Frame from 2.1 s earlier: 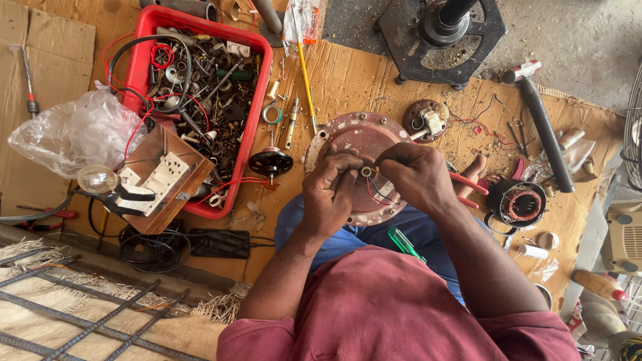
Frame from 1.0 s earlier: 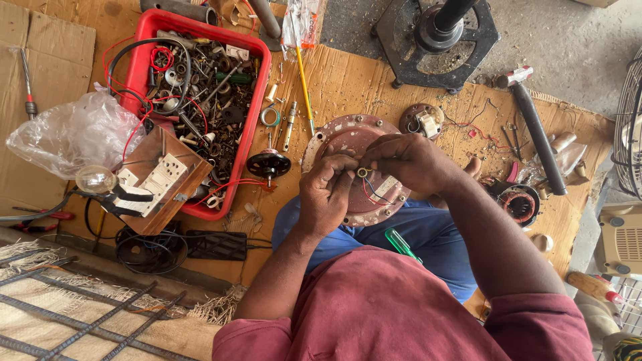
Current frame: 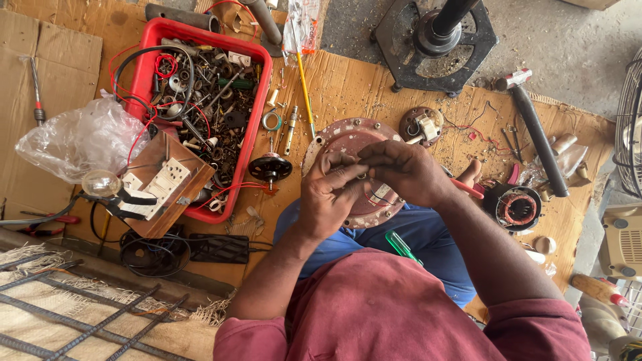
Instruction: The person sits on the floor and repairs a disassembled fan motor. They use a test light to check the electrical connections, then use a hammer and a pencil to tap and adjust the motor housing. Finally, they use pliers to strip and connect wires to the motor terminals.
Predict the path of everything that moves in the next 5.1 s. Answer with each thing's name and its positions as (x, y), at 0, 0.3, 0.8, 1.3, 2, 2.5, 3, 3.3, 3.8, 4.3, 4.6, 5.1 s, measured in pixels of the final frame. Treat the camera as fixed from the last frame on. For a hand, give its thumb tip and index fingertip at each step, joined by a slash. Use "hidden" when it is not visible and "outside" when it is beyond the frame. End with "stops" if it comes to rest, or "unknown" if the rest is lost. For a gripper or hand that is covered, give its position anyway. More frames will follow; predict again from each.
round maroon fan motor housing: (357, 172) (359, 174) (365, 179) (356, 181) (356, 180) (355, 180) (351, 178) (356, 181) (362, 177) (356, 177) (352, 175) (344, 182)
thin yellow, red and black motor wires: (365, 180) (365, 184) (367, 187) (370, 185) (365, 181) (363, 178) (354, 178) (359, 179) (368, 182) (364, 184) (357, 184) (350, 189)
left hand: (368, 185)/(367, 170) (362, 179)/(362, 175) (343, 173)/(340, 165) (368, 183)/(371, 171) (370, 176)/(370, 168) (366, 176)/(375, 172) (357, 167)/(361, 162) (368, 176)/(370, 167) (364, 176)/(362, 158) (359, 176)/(360, 171) (349, 170)/(350, 166) (343, 175)/(343, 172)
right hand: (372, 173)/(361, 155) (373, 181)/(366, 169) (380, 203)/(378, 190) (389, 195)/(381, 187) (430, 163)/(438, 169) (368, 170)/(377, 166) (362, 167)/(367, 161) (387, 157)/(385, 157) (379, 184)/(374, 169) (371, 164)/(369, 158) (372, 186)/(371, 180) (365, 200)/(364, 191)

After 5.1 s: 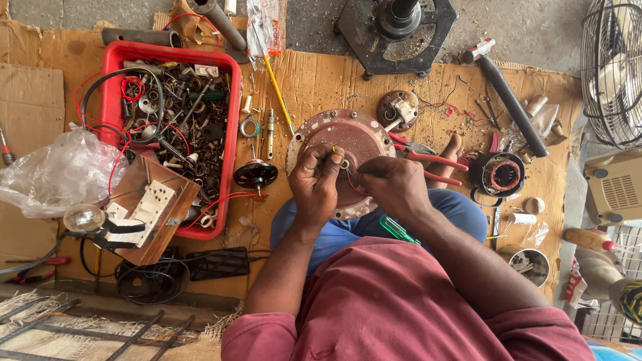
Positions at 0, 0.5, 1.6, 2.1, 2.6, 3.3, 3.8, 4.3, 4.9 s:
round maroon fan motor housing: (341, 163) (332, 170) (332, 171) (335, 172) (330, 165) (333, 169) (328, 171) stops
thin yellow, red and black motor wires: (348, 169) (341, 174) (342, 175) (341, 174) (339, 173) (342, 169) (336, 171) (331, 177) (330, 171)
left hand: (338, 156)/(338, 153) (332, 160)/(332, 156) (337, 165)/(336, 160) (348, 163)/(350, 156) (339, 168)/(337, 159) (340, 174)/(339, 159) (331, 169)/(333, 166) (326, 172)/(327, 170) (327, 171)/(326, 169)
right hand: (364, 178)/(362, 170) (355, 179)/(351, 173) (361, 175)/(358, 170) (352, 164)/(354, 160) (343, 165)/(348, 160) (349, 179)/(347, 166) (352, 166)/(351, 161) (340, 183)/(339, 176) (344, 187)/(343, 184)

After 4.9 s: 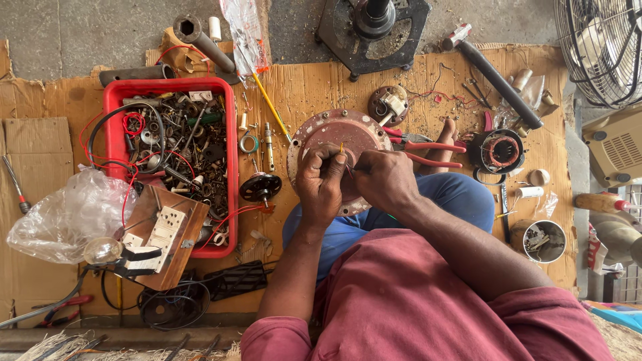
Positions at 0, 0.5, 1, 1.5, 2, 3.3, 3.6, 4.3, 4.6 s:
round maroon fan motor housing: (340, 161) (339, 163) (327, 166) (322, 169) (321, 170) (319, 169) (319, 169) (331, 170) (331, 170)
thin yellow, red and black motor wires: (345, 157) (344, 157) (330, 159) (316, 161) (319, 163) (318, 162) (316, 163) (339, 165) (338, 166)
left hand: (343, 156)/(341, 155) (343, 157)/(343, 156) (325, 161)/(328, 158) (315, 165)/(315, 163) (314, 174)/(315, 163) (312, 173)/(312, 165) (310, 174)/(309, 166) (327, 175)/(327, 167) (326, 175)/(328, 167)
right hand: (360, 172)/(359, 169) (354, 166)/(352, 162) (340, 166)/(348, 165) (328, 168)/(330, 164) (323, 168)/(322, 163) (324, 168)/(324, 163) (323, 169)/(320, 163) (344, 168)/(340, 163) (343, 171)/(337, 161)

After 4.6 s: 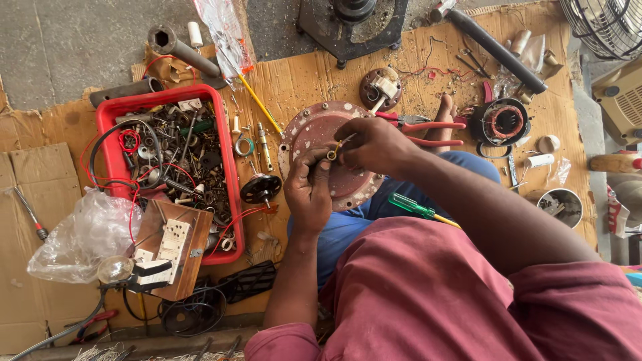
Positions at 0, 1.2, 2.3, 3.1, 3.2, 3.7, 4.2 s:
round maroon fan motor housing: (332, 155) (330, 155) (331, 155) (330, 153) (329, 152) (336, 150) (348, 145)
thin yellow, red and black motor wires: (339, 150) (338, 150) (340, 149) (339, 148) (339, 147) (342, 147) (351, 143)
left hand: (327, 161)/(328, 153) (325, 159)/(326, 151) (327, 159)/(327, 151) (327, 157)/(327, 149) (328, 157)/(327, 149) (332, 140)/(334, 135) (345, 125)/(332, 118)
right hand: (344, 156)/(338, 146) (345, 157)/(339, 153) (348, 153)/(339, 148) (344, 152)/(339, 148) (343, 153)/(338, 144) (348, 151)/(345, 143) (357, 151)/(354, 140)

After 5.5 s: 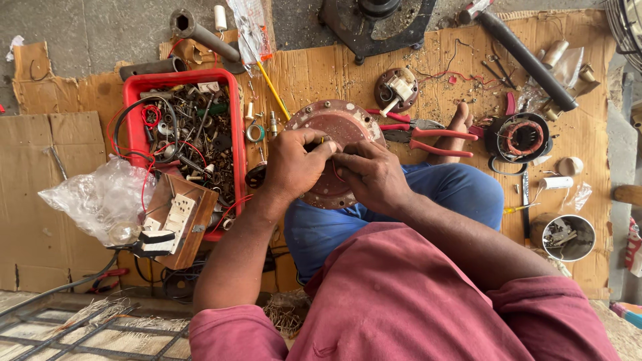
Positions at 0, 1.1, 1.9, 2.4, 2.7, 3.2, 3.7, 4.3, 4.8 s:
round maroon fan motor housing: (334, 153) (319, 153) (318, 151) (315, 153) (321, 148) (328, 146) (328, 144) (329, 143) (340, 120)
thin yellow, red and black motor wires: (334, 157) hidden (317, 156) (306, 154) (307, 153) (328, 152) (330, 148) (331, 145) (350, 108)
left hand: (334, 144)/(332, 141) (307, 157)/(303, 149) (299, 155)/(298, 149) (297, 154)/(296, 150) (307, 157)/(308, 154) (321, 158)/(317, 154) (324, 155)/(320, 152) (327, 155)/(323, 151) (352, 123)/(340, 114)
right hand: (342, 172)/(334, 158) (314, 145)/(308, 137) (349, 83)/(341, 78) (317, 152)/(308, 142) (318, 138)/(315, 127) (341, 135)/(334, 125) (349, 140)/(339, 135) (342, 138)/(330, 135) (364, 104)/(351, 96)

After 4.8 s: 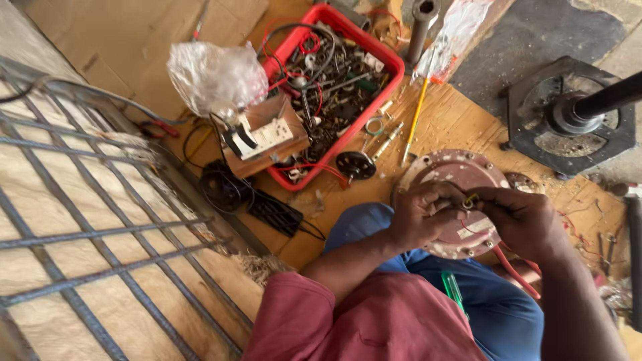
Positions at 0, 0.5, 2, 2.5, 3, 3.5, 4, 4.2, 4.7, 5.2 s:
round maroon fan motor housing: (451, 203) (446, 213) (452, 202) (444, 208) (448, 214) (454, 219) (459, 223) (460, 225) (453, 220) (455, 227)
thin yellow, red and black motor wires: (469, 202) (457, 215) (481, 215) (468, 218) (460, 215) (471, 213) (468, 221) (466, 216) (462, 206) hidden
left hand: (463, 215)/(462, 202) (449, 223)/(451, 213) (476, 220)/(471, 199) (462, 222)/(459, 210) (468, 223)/(469, 218) (464, 225)/(471, 216) (464, 227)/(468, 223) (463, 228)/(461, 223) (459, 212)/(455, 217) (479, 233)/(483, 217)
right hand: (481, 208)/(474, 192) (468, 224)/(462, 212) (495, 209)/(490, 192) (475, 221)/(467, 208) (470, 222)/(464, 204) (470, 221)/(470, 201) (471, 230)/(475, 207) (458, 240)/(470, 224) (454, 225)/(462, 213) (453, 235)/(459, 226)

